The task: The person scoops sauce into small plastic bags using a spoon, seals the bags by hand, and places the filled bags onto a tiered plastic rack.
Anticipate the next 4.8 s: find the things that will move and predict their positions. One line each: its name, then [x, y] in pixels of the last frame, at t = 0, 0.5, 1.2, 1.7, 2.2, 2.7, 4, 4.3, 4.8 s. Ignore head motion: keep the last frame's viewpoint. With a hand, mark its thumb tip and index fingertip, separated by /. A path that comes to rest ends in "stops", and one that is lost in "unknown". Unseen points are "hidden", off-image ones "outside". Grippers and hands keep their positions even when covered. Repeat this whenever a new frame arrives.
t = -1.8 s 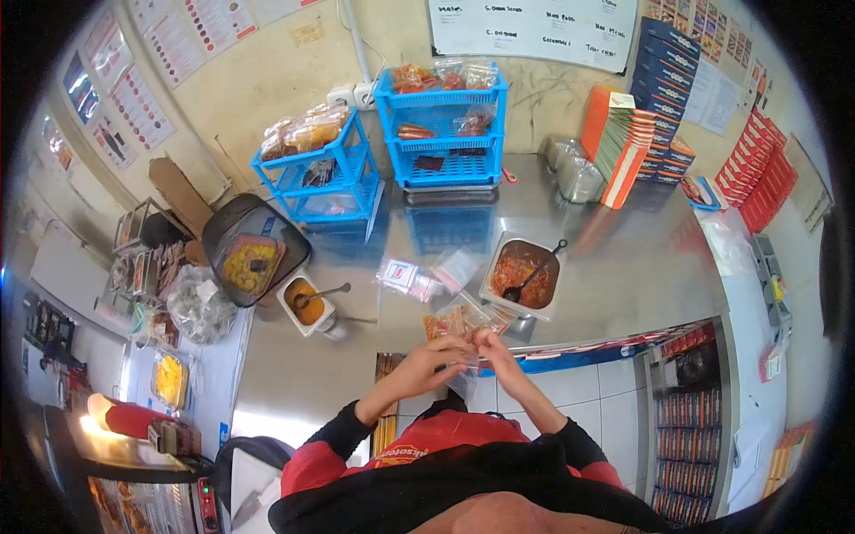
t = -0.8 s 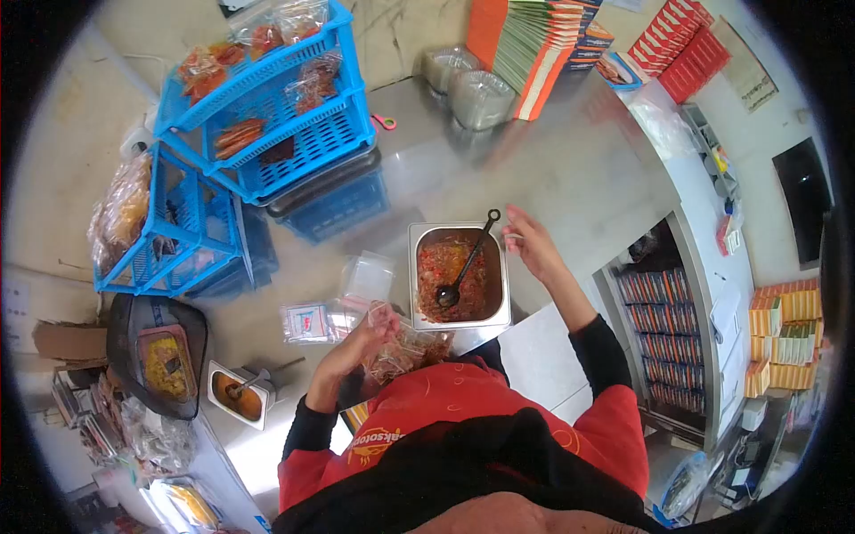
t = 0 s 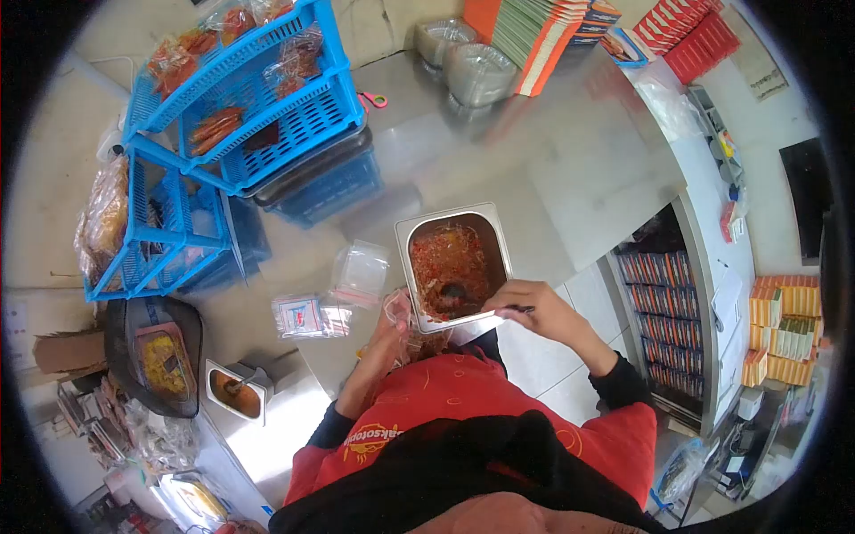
black long-handled spoon: [486, 302] [491, 303] [496, 295] [495, 309] [497, 312] [507, 296] [546, 233] [542, 221] [537, 248]
small clear zip bag: [398, 318] [411, 323] [406, 315] [414, 318] [416, 319] [417, 317] [442, 260] [458, 250] [471, 242]
left hand: [402, 320]/[407, 297] [416, 329]/[419, 296] [410, 322]/[406, 285] [416, 326]/[417, 287] [420, 328]/[419, 287] [420, 323]/[421, 291] [456, 275]/[428, 244] [473, 265]/[444, 231] [490, 253]/[459, 220]
right hand: [497, 318]/[489, 310] [509, 298]/[487, 305] [507, 309]/[505, 305] [515, 311]/[494, 315] [516, 318]/[502, 320] [547, 295]/[523, 299] [603, 237]/[577, 238] [593, 208]/[568, 219] [550, 265]/[545, 263]

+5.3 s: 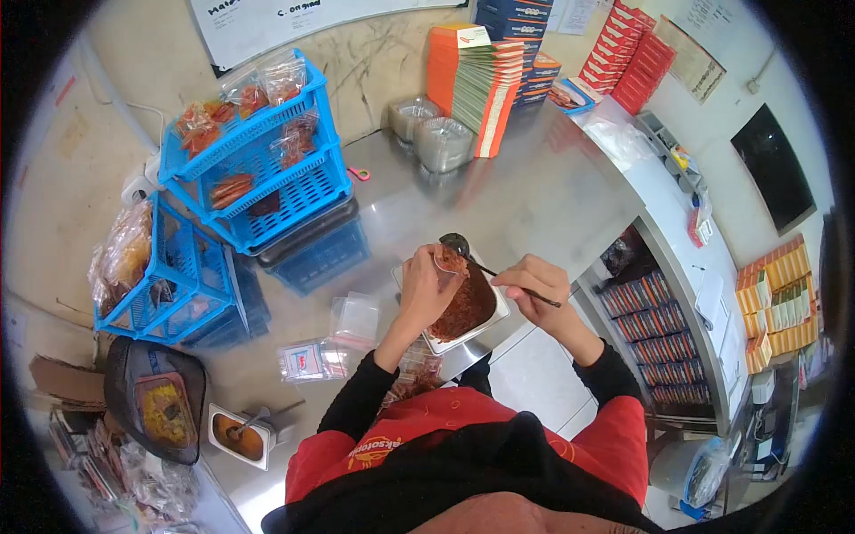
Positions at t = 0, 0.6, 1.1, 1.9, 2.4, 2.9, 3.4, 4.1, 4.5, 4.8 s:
black long-handled spoon: [496, 275] [508, 265] [512, 256] [513, 261] [510, 269] [496, 275] [502, 283] [514, 271] [513, 265] [511, 261]
right hand: [495, 293]/[499, 280] [516, 277]/[516, 271] [549, 240]/[526, 252] [555, 249]/[529, 258] [549, 256]/[527, 265] [510, 285]/[511, 280] [514, 306]/[518, 294] [537, 272]/[526, 274] [549, 257]/[530, 263] [550, 254]/[528, 258]

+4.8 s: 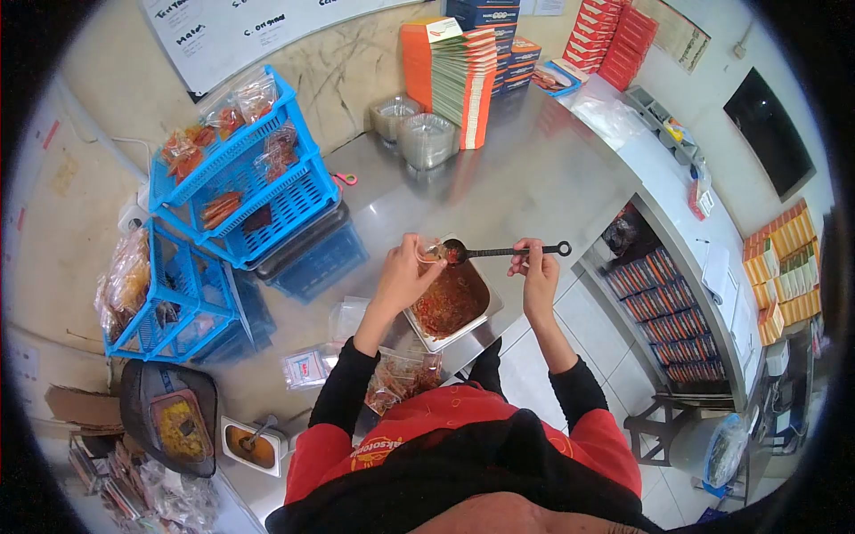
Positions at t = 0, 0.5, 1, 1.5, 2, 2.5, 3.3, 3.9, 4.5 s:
black long-handled spoon: [504, 251] [476, 272] [486, 277] [491, 266] [484, 273] [440, 276] stops
small clear zip bag: [430, 258] [432, 259] [439, 255] [438, 252] [434, 257] [423, 276] [440, 368] [419, 441] [382, 396]
left hand: [441, 261]/[421, 248] [447, 262]/[421, 246] [451, 258]/[425, 240] [452, 258]/[426, 237] [448, 258]/[423, 240] [444, 273]/[417, 263] [424, 357]/[429, 359] [403, 438]/[407, 439] [365, 379]/[363, 377]
right hand: [536, 241]/[514, 248] [506, 280]/[500, 273] [487, 309]/[488, 294] [495, 291]/[495, 278] [482, 304]/[482, 290] [438, 289]/[447, 271] [451, 353]/[450, 347] [424, 434]/[424, 427] [415, 395]/[420, 382]

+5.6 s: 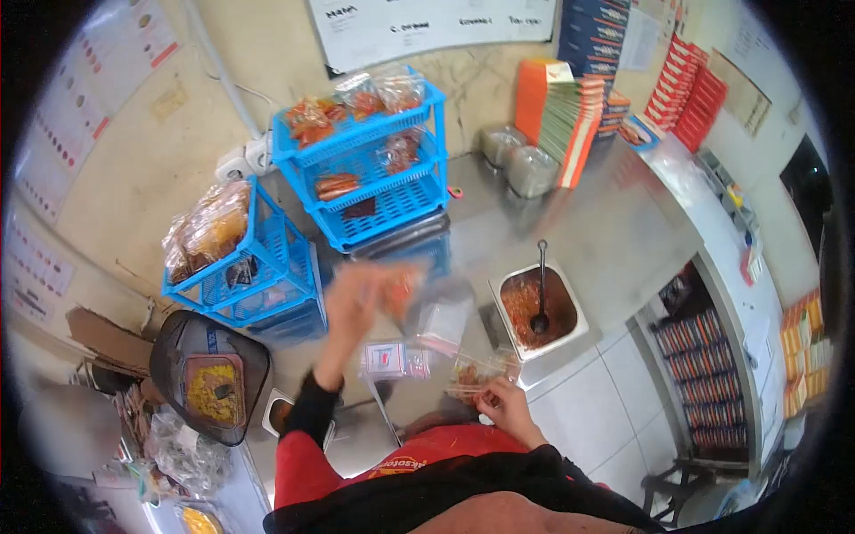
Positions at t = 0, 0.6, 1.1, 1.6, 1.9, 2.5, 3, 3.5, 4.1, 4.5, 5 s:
small clear zip bag: [399, 290] [361, 103] [363, 106] hidden hidden hidden hidden hidden hidden hidden hidden
small clear bag of sauce: [472, 378] [440, 214] [391, 93] hidden hidden hidden hidden hidden hidden hidden hidden
small clear bag of sauce: [472, 381] [472, 381] [472, 381] [472, 381] [478, 380] [475, 388] [463, 386] [366, 89] [368, 99] [362, 104] [360, 104]
left hand: [377, 278]/[378, 274] [357, 96]/[354, 100] [304, 81]/[291, 70] [415, 307]/[417, 297] [462, 367]/[459, 340] [464, 382]/[456, 362] [456, 376]/[445, 362] [303, 158]/[296, 149] [354, 120]/[352, 123] [348, 105]/[350, 107] [341, 98]/[346, 102]
right hand: [479, 399]/[483, 394] [454, 194]/[452, 188] [375, 94]/[383, 84] [503, 370]/[499, 353] [508, 387]/[516, 380] [490, 384]/[495, 383] [480, 376]/[483, 372] [380, 64]/[384, 68] [371, 92]/[395, 100] [368, 99]/[385, 99] [368, 119]/[376, 114]

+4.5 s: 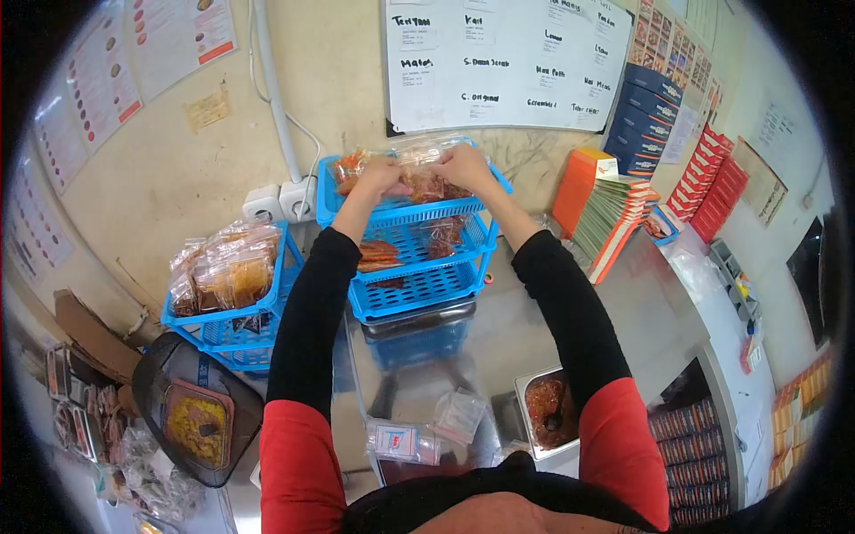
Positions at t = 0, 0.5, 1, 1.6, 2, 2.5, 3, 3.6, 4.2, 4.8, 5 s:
small clear bag of sauce: [510, 451] [510, 451] [510, 451] [510, 451] [510, 451] [515, 467] [502, 472] [546, 191] [523, 199] [468, 166] [462, 167]
left hand: [406, 173]/[406, 175] [399, 162]/[402, 167] [400, 157]/[402, 159] [383, 144]/[372, 130] [458, 399]/[464, 395] [504, 446]/[508, 439] [482, 447]/[485, 442] [469, 152]/[471, 147] [461, 160]/[465, 147] [427, 87]/[432, 75] [436, 127]/[440, 118]
right hand: [428, 172]/[445, 175] [427, 195]/[434, 191] [425, 186]/[446, 183] [453, 160]/[458, 155] [575, 486]/[565, 482] [533, 466]/[535, 464] [512, 473]/[518, 471] [565, 179]/[568, 180] [539, 184]/[540, 184] [496, 158]/[495, 156] [475, 190]/[470, 194]

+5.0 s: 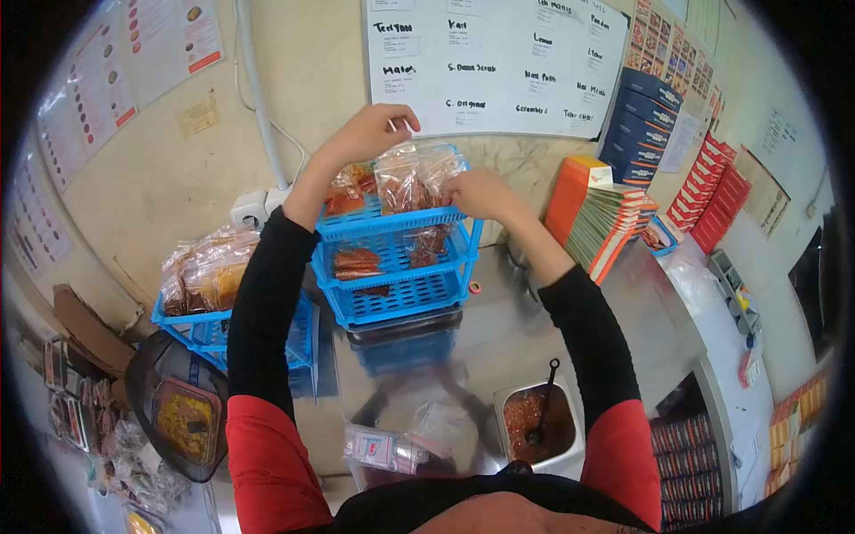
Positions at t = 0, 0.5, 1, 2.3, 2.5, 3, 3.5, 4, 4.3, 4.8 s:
empty clear zip bag: [438, 426] [438, 426] [438, 426] [445, 436] [433, 435] [451, 445] [457, 492] [493, 533] outside outside
left hand: [409, 135]/[415, 126] [360, 129]/[368, 112] [413, 209]/[412, 192] [430, 429]/[431, 426] [418, 430]/[420, 427] [423, 427]/[419, 426] [455, 488]/[453, 486] outside outside outside
right hand: [454, 199]/[451, 203] [446, 176]/[456, 176] [461, 155]/[474, 151] [450, 443]/[453, 431] [435, 440]/[432, 434] [463, 466]/[460, 465] [457, 492]/[457, 490] [510, 523]/[513, 526] outside outside

